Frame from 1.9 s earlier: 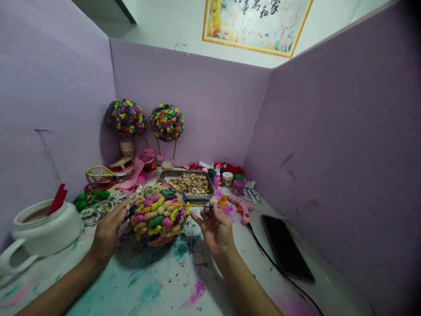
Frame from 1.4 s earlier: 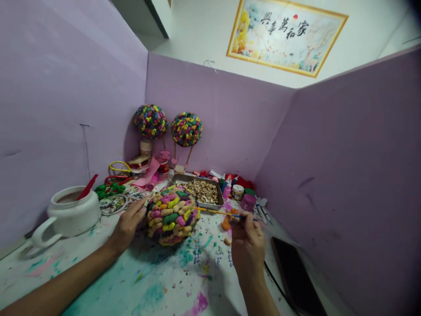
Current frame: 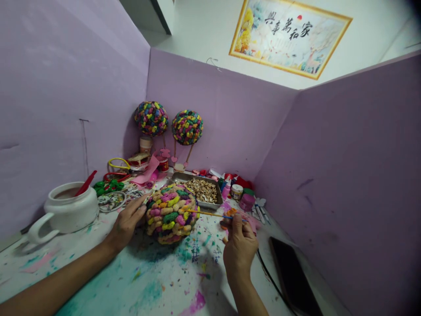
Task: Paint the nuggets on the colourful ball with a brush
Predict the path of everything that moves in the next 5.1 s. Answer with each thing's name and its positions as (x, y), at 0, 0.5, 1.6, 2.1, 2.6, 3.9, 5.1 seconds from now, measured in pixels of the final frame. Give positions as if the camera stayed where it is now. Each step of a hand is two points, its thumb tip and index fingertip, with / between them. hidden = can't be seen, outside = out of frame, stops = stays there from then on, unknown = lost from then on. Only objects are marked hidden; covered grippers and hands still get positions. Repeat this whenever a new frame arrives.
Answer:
right hand: (237, 213)/(230, 220) (238, 212)/(232, 219) (236, 217)/(229, 221) (235, 222)/(228, 225) (239, 218)/(231, 221) unknown

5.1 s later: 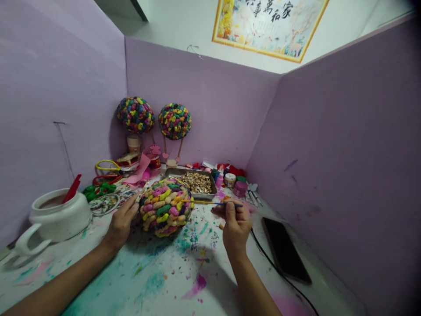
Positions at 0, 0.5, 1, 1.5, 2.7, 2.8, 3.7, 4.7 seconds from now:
thin blue-handled paintbrush: (214, 204) (209, 206) (254, 195) (244, 188) (211, 182) (212, 184) (209, 176) (189, 172)
left hand: (138, 203)/(144, 194) (138, 203)/(144, 194) (138, 203)/(141, 194) (138, 204)/(141, 195) (133, 208)/(137, 198) (132, 208)/(136, 198) (132, 196)/(140, 195) (132, 196)/(140, 195)
right hand: (230, 200)/(226, 203) (227, 202)/(223, 206) (276, 194)/(265, 198) (252, 180)/(250, 186) (233, 172)/(227, 180) (234, 175)/(228, 182) (226, 171)/(218, 175) (203, 165)/(195, 171)

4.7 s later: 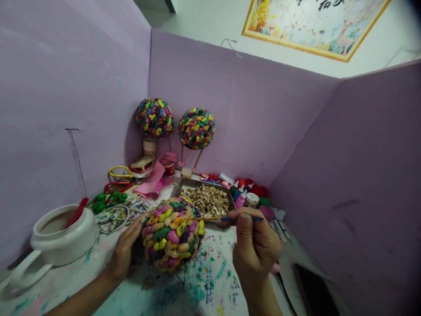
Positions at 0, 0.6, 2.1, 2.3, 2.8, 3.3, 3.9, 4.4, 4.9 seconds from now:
colourful peanut-covered ball: (172, 234) (172, 234) (173, 234) (173, 234) (173, 233) (174, 233) (180, 242) stops
thin blue-handled paintbrush: (220, 219) (217, 219) (215, 220) (215, 219) (214, 218) (215, 213) (251, 231) (230, 228) (231, 228)
left hand: (143, 221)/(151, 214) (142, 221)/(152, 215) (143, 222)/(152, 214) (143, 222)/(152, 213) (144, 223)/(152, 214) (144, 223)/(151, 214) (146, 241)/(155, 223) stops
right hand: (242, 214)/(229, 219) (238, 214)/(227, 220) (225, 215)/(217, 219) (227, 214)/(220, 219) (225, 209)/(218, 215) (227, 199)/(225, 211) (273, 219)/(261, 226) (245, 213)/(240, 223) (246, 213)/(240, 222)

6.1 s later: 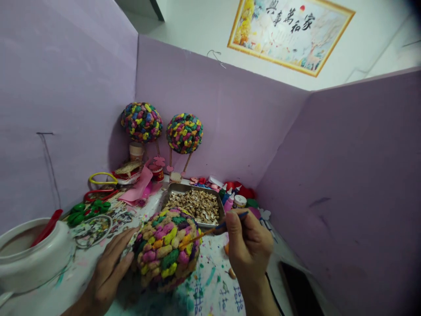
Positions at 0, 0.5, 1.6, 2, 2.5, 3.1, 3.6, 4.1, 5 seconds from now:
colourful peanut-covered ball: (167, 249) (166, 248) (159, 245) (158, 244) (155, 244) (151, 245) (159, 246) (161, 246) (172, 264)
thin blue-handled paintbrush: (216, 229) (221, 231) (221, 224) (287, 214) (271, 220) (253, 230) (255, 230) (264, 211) (243, 216)
left hand: (128, 251)/(136, 230) (127, 249)/(135, 229) (126, 238)/(131, 224) (125, 236)/(128, 224) unknown
right hand: (231, 214)/(225, 225) (234, 216)/(228, 226) (230, 212)/(224, 222) (307, 206)/(296, 213) (278, 207)/(275, 218) (250, 228)/(251, 232) (254, 226)/(253, 233) (281, 206)/(274, 207) (263, 204)/(259, 209)

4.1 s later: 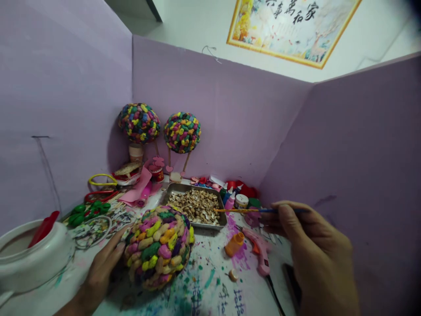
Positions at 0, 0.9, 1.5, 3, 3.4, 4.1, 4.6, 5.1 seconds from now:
colourful peanut-covered ball: (159, 247) (168, 266) (170, 268) (160, 245) stops
thin blue-handled paintbrush: (262, 211) (238, 216) (237, 220) (215, 220) (218, 219) (234, 250) (228, 247) (228, 246)
left hand: (124, 237)/(133, 224) (129, 271)/(138, 240) (130, 278)/(139, 246) (137, 246)/(135, 227) (138, 245)/(139, 220) (136, 239)/(139, 220) stops
right hand: (279, 205)/(273, 207) (259, 203)/(256, 208) (257, 205)/(252, 210) (233, 236)/(222, 226) (236, 241)/(225, 228) (270, 253)/(249, 252) (258, 251)/(239, 248) (256, 249)/(239, 248)

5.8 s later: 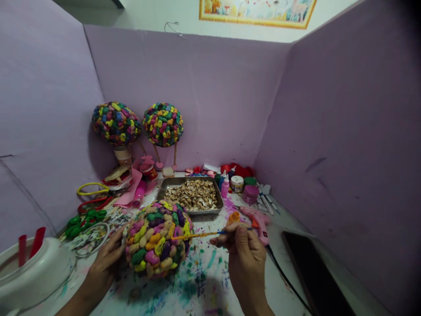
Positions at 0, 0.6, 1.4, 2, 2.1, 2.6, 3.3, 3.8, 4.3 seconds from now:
thin blue-handled paintbrush: (214, 233) (214, 231) (211, 234) (214, 237) (214, 237) (216, 241) (213, 242) (221, 214) (203, 210)
right hand: (240, 226)/(227, 231) (240, 226)/(228, 230) (238, 228)/(226, 232) (239, 232)/(226, 235) (239, 231)/(226, 235) (230, 240)/(223, 244) (230, 246)/(222, 245) (244, 225)/(232, 218) (221, 227)/(210, 219)

